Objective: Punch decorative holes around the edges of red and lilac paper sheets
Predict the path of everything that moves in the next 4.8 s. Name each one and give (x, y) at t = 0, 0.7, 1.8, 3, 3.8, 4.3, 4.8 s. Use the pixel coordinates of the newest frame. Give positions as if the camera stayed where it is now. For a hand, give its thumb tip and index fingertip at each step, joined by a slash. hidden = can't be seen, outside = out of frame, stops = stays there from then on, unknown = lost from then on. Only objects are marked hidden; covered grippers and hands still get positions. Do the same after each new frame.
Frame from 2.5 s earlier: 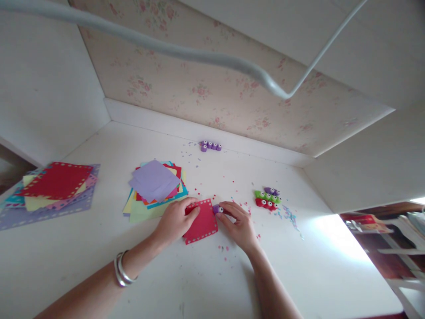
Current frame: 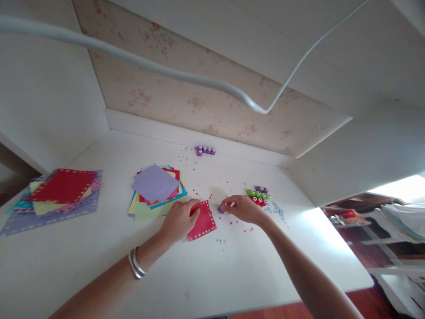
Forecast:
small purple craft punch: (222, 208) (265, 176) (255, 188) stops
small purple craft punch: (199, 152) (199, 152) (199, 152) (216, 205) (215, 206) (210, 209) (207, 209)
left hand: (198, 208)/(203, 203) (200, 206)/(202, 200) (196, 210)/(200, 201) (199, 205)/(200, 201) (198, 205)/(200, 201) (198, 207)/(200, 203) (206, 225)/(206, 208)
right hand: (225, 206)/(222, 206) (271, 176)/(267, 176) (208, 159)/(203, 152) (218, 209)/(219, 205) (217, 210)/(217, 206) (213, 213)/(211, 208) (210, 207)/(207, 208)

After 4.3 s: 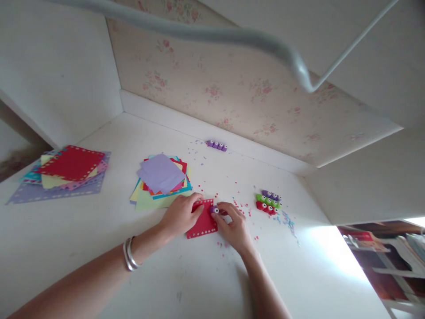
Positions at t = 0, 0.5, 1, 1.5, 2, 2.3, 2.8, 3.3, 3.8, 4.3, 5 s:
red paper sheet with punched border: (201, 219) (204, 218) (204, 218) (205, 218) (205, 218) (205, 218) (206, 220) (207, 220) (202, 232) (151, 205) (74, 164)
small purple craft punch: (214, 210) (212, 209) (211, 211) (212, 211) (219, 209) (230, 212) (246, 202) (265, 189) stops
left hand: (202, 205)/(205, 201) (208, 226)/(211, 208) (208, 229)/(211, 209) (208, 229)/(209, 208) (208, 229)/(209, 209) (208, 229)/(210, 209) (206, 217)/(209, 204) (207, 218)/(208, 203) (201, 214)/(213, 207) unknown
right hand: (217, 214)/(216, 208) (215, 207)/(211, 208) (213, 207)/(211, 212) (211, 208)/(209, 212) (221, 208)/(218, 207) (234, 209)/(230, 208) (253, 204)/(248, 202) (268, 189)/(263, 188) (260, 197)/(254, 193) (237, 225)/(232, 222) (238, 223)/(232, 222)

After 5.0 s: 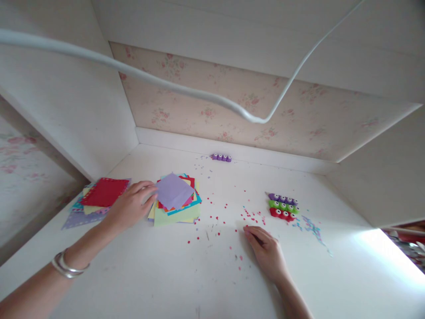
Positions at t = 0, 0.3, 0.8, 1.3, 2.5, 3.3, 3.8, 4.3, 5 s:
lilac paper sheet: (173, 191) (176, 190) (176, 191) (221, 226) (186, 190) (189, 192) (191, 199) (221, 234) (216, 227)
left hand: (155, 194)/(157, 189) (174, 198)/(172, 188) (162, 189)/(170, 184) (209, 232)/(224, 225) (183, 194)/(183, 193) (186, 197)/(186, 194) (190, 203)/(193, 195) (209, 243)/(225, 239) (204, 236)/(220, 230)
right hand: (249, 232)/(243, 232) (249, 232)/(243, 232) (249, 232)/(243, 232) (254, 228)/(249, 227) (221, 218)/(221, 210) (240, 236)/(229, 230) (302, 227)/(292, 225) (252, 191)/(247, 193) (234, 165)/(231, 162)

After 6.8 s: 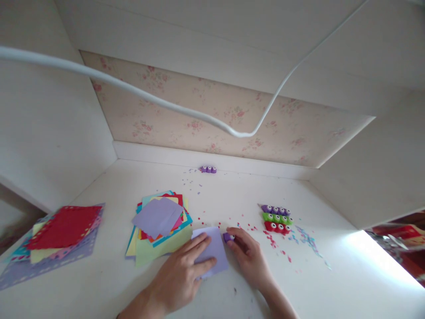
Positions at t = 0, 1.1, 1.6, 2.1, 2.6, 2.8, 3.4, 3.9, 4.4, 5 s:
lilac paper sheet: (209, 252) (211, 256) (212, 256) (211, 256) (212, 262) (213, 269) (214, 271) stops
small purple craft punch: (228, 237) (228, 239) (228, 239) (228, 239) (224, 243) (221, 245) (216, 248) (213, 249) (214, 248) (218, 245)
left hand: (193, 271)/(217, 259) (193, 274)/(219, 266) (197, 277)/(220, 267) (198, 277)/(220, 267) (206, 288)/(223, 275) (218, 310)/(224, 278) (218, 310)/(223, 277) (218, 312)/(223, 280) (219, 312)/(223, 280) (220, 312)/(225, 283)
right hand: (230, 241)/(226, 235) (230, 242)/(227, 234) (230, 242)/(227, 235) (230, 243)/(227, 235) (227, 246)/(222, 237) (230, 240)/(226, 234) (225, 242)/(222, 238) (223, 243)/(221, 241) stops

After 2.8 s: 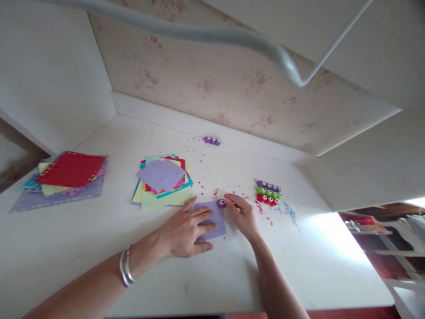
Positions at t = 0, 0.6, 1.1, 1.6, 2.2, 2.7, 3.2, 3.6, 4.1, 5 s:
small purple craft punch: (221, 203) (220, 205) (218, 205) (219, 205) (220, 203) (233, 201) (239, 197) (270, 175) (277, 183) (275, 184)
left hand: (211, 247)/(218, 228) (211, 247)/(217, 227) (211, 249)/(216, 229) (211, 248)/(217, 229) (212, 248)/(218, 231) (212, 249)/(219, 232) (208, 241)/(219, 230) (207, 241)/(219, 230) (209, 241)/(220, 229) (210, 217)/(210, 202)
right hand: (227, 201)/(223, 197) (222, 203)/(219, 200) (220, 203)/(218, 202) (220, 203)/(218, 203) (220, 204)/(220, 203) (236, 197)/(233, 195) (246, 195)/(243, 199) (276, 174)/(272, 175) (280, 182)/(278, 183) (222, 148)/(216, 144)

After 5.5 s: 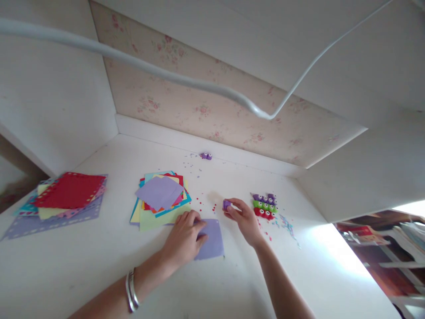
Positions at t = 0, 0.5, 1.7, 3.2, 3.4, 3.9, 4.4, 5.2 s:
small purple craft punch: (227, 205) (224, 214) (221, 218) (215, 224) stops
left hand: (205, 236)/(208, 226) (199, 228)/(209, 216) (204, 225)/(206, 212) (210, 261)/(211, 246) (209, 261)/(210, 248) stops
right hand: (229, 207)/(227, 201) (228, 219)/(226, 210) (223, 224)/(221, 215) (216, 222)/(212, 223) stops

